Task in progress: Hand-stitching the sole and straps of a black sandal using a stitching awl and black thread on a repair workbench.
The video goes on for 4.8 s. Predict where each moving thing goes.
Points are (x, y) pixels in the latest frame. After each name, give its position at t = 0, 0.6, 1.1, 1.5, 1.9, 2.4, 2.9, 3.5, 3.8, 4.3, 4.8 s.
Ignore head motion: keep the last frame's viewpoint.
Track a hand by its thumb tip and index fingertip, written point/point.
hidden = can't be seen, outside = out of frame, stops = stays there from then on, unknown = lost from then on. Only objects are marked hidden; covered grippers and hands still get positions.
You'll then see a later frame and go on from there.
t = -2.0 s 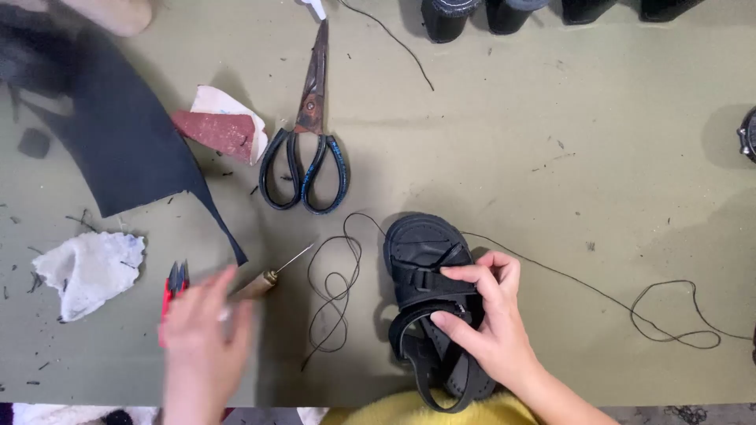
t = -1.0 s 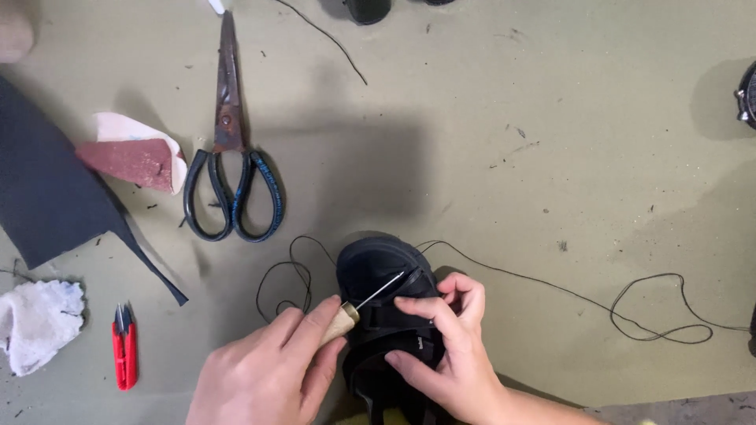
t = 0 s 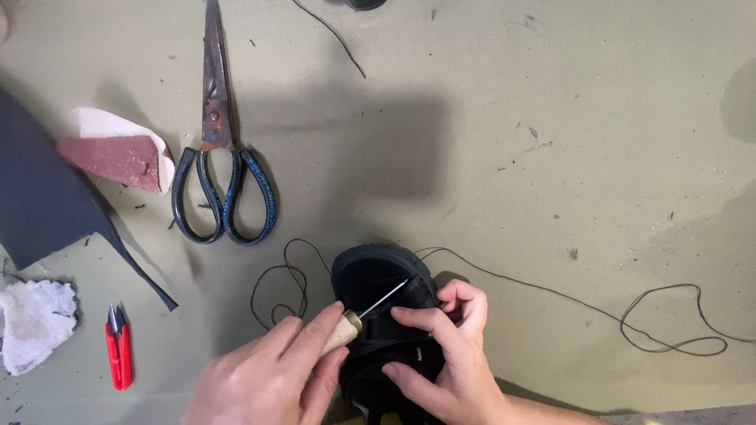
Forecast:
black strap sandal: (387, 331) (388, 332) (390, 333) (386, 332) (388, 331) (389, 331) (389, 326) (390, 308) (390, 300) stops
wooden-handled stitching awl: (351, 321) (363, 336) (365, 348) (353, 339) (360, 338) (362, 331) (361, 323) (358, 309) (360, 305) (363, 301) (368, 298)
left hand: (335, 349)/(335, 305) (343, 346)/(348, 314) (361, 372)/(346, 330) (353, 364)/(335, 321) (357, 364)/(341, 319) (354, 351)/(343, 312) (353, 353)/(340, 306) (350, 336)/(323, 319) (355, 332)/(326, 311) (357, 328)/(330, 306) (364, 324)/(335, 310)
right hand: (386, 368)/(397, 318) (390, 367)/(402, 316) (391, 366)/(406, 322) (393, 364)/(403, 319) (394, 364)/(405, 320) (393, 365)/(404, 318) (404, 349)/(410, 310) (403, 329)/(411, 301) (402, 322)/(410, 296) stops

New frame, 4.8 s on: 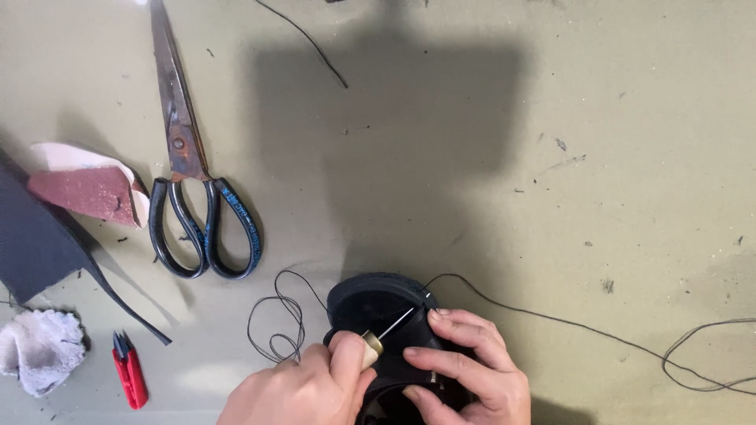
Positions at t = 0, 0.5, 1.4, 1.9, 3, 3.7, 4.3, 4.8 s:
black strap sandal: (390, 357) (393, 356) (382, 400) outside outside outside outside outside
wooden-handled stitching awl: (371, 344) (381, 335) (344, 347) (311, 387) (318, 399) (311, 414) (326, 394) (314, 364)
long black thread: (560, 320) (560, 320) (560, 320) (476, 292) (502, 256) (459, 290) (460, 280) (428, 237)
left hand: (368, 369)/(334, 357) (381, 353)/(344, 342) (337, 375)/(316, 369) (303, 406)/(311, 378) (306, 417)/(309, 383) outside/(306, 403) (317, 416)/(315, 380) (309, 397)/(309, 357)
right hand: (403, 382)/(411, 353) (403, 384)/(412, 351) (463, 396)/(455, 386) (437, 388)/(450, 407) (470, 353)/(461, 320) outside/(404, 408) (415, 419)/(421, 419) outside/(352, 377)

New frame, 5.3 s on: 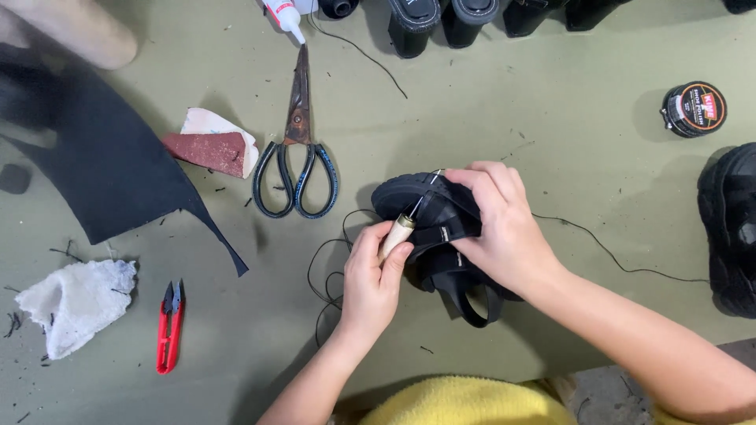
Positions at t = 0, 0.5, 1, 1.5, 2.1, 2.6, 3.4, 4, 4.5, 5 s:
wooden-handled stitching awl: (404, 224) (402, 217) (399, 221) (397, 224) (396, 227) (400, 231) (394, 246) (393, 251) (399, 254) (398, 255)
long black thread: (444, 172) (444, 169) (439, 172) (435, 174) (428, 175) (426, 177) (422, 180) (423, 182) (545, 216) (545, 216)
left hand: (406, 241)/(396, 226) (399, 238)/(394, 220) (394, 243)/(384, 239) (400, 249)/(379, 238) (390, 245)/(389, 252) (385, 243)/(396, 262) (398, 273)/(377, 265) (394, 276)/(380, 273) (378, 271)/(404, 283) (376, 269)/(400, 283)
right hand: (452, 226)/(449, 180) (451, 201)/(449, 181) (463, 212)/(448, 181) (466, 223)/(446, 180) (476, 213)/(446, 178) (479, 213)/(444, 177) (464, 215)/(439, 187) (464, 221)/(438, 189) (467, 224)/(437, 186) (480, 228)/(439, 187)

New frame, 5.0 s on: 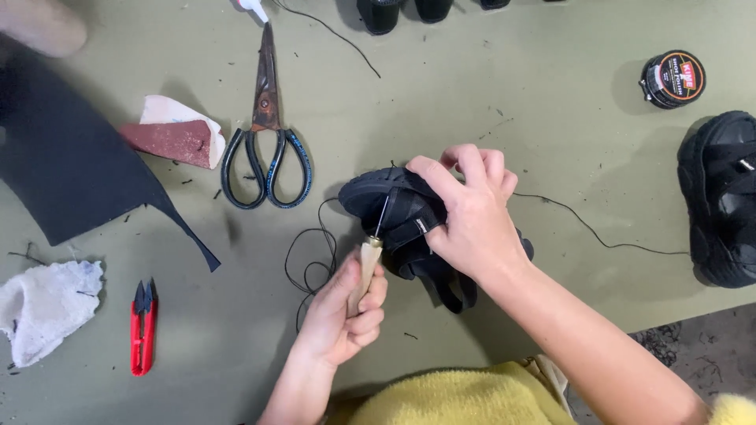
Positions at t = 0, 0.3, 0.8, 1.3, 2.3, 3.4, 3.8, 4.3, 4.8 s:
black strap sandal: (421, 234) (419, 236) (417, 238) (415, 238) (435, 247) (450, 228) (453, 225) (454, 229) (455, 231)
wooden-handled stitching awl: (373, 246) (369, 245) (365, 250) (366, 255) (358, 284) (371, 204) (426, 178) (435, 175) (446, 140)
long black thread: (526, 196) (526, 196) (526, 196) (526, 196) (526, 196) (526, 196) (526, 196) (526, 196) (420, 207)
left hand: (350, 262)/(377, 275) (370, 270)/(361, 270) (361, 268)/(358, 280) (357, 268)/(367, 279) (359, 312)/(346, 310) (361, 217)/(349, 209) (399, 191)/(407, 178) (401, 193)/(406, 192) (424, 173)/(436, 176)
right hand: (454, 214)/(410, 173) (447, 216)/(410, 175) (445, 220)/(405, 178) (439, 217)/(405, 181) (446, 218)/(442, 183) (470, 211)/(448, 188) (471, 210)/(445, 186) (468, 210)/(446, 191) (455, 207)/(442, 188)

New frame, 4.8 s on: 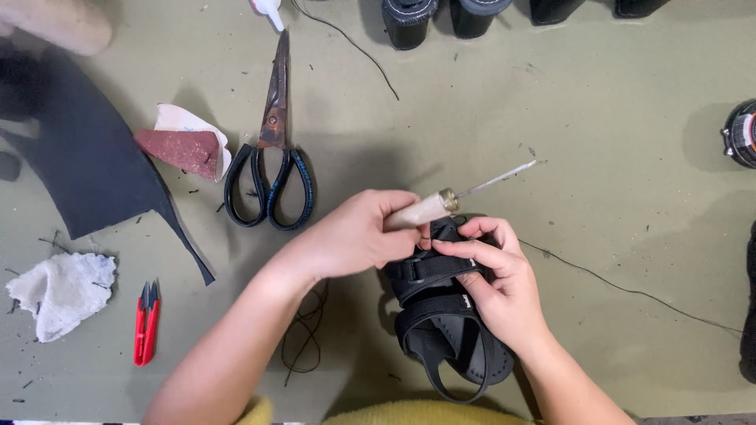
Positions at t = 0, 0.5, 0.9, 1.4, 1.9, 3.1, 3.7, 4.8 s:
black strap sandal: (444, 295) (445, 295) (444, 296) (446, 296) (450, 296) (441, 302) (400, 346) (396, 346)
wooden-handled stitching awl: (444, 201) (452, 233) (446, 217) (460, 221) (470, 217) hidden (324, 245) (313, 245)
long black thread: (425, 242) (325, 284) (318, 305) (313, 317) (311, 332) hidden (241, 290) (444, 257)
left hand: (413, 236)/(428, 239) (398, 241)/(402, 249) (396, 224)/(392, 230) (404, 218)/(410, 214) (416, 240)/(416, 217) unknown
right hand: (451, 266)/(438, 244) (449, 267)/(438, 248) (450, 270)/(438, 247) (450, 271)/(441, 247) (451, 271)/(440, 248) (465, 278)/(443, 249) (427, 341)/(415, 309) (445, 269)/(438, 279)

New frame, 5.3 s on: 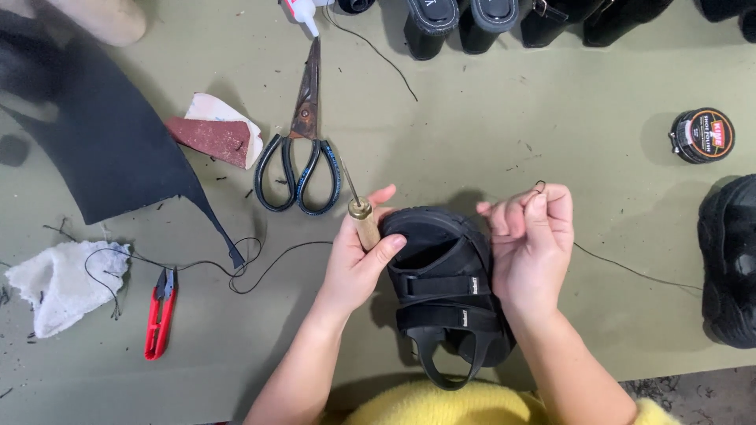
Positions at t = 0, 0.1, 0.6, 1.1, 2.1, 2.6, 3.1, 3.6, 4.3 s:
black strap sandal: (444, 293) (447, 293) (446, 289) (447, 296) (449, 292) (457, 297) (456, 309) stops
wooden-handled stitching awl: (360, 211) (364, 213) (359, 210) (363, 217) (376, 222) (388, 229) (386, 231) (394, 238) (382, 229)
long black thread: (529, 191) (528, 196) (494, 184) (506, 214) (509, 217) (519, 208) (512, 208) (529, 196) (573, 227)
left hand: (403, 237)/(389, 188) (405, 239)/(392, 190) (403, 236)/(392, 192) (405, 243)/(395, 195) (400, 251)/(395, 201) (414, 261)/(410, 211) (414, 263)/(414, 215) (416, 262)/(421, 229) (415, 252)/(416, 223)
right hand: (542, 194)/(531, 202) (546, 192)/(539, 201) (508, 227)/(466, 245) (481, 234)/(476, 233) (510, 223)/(494, 225) (515, 209)/(502, 221) (517, 212)/(510, 220) (538, 194)/(525, 205) (504, 226)/(506, 158)

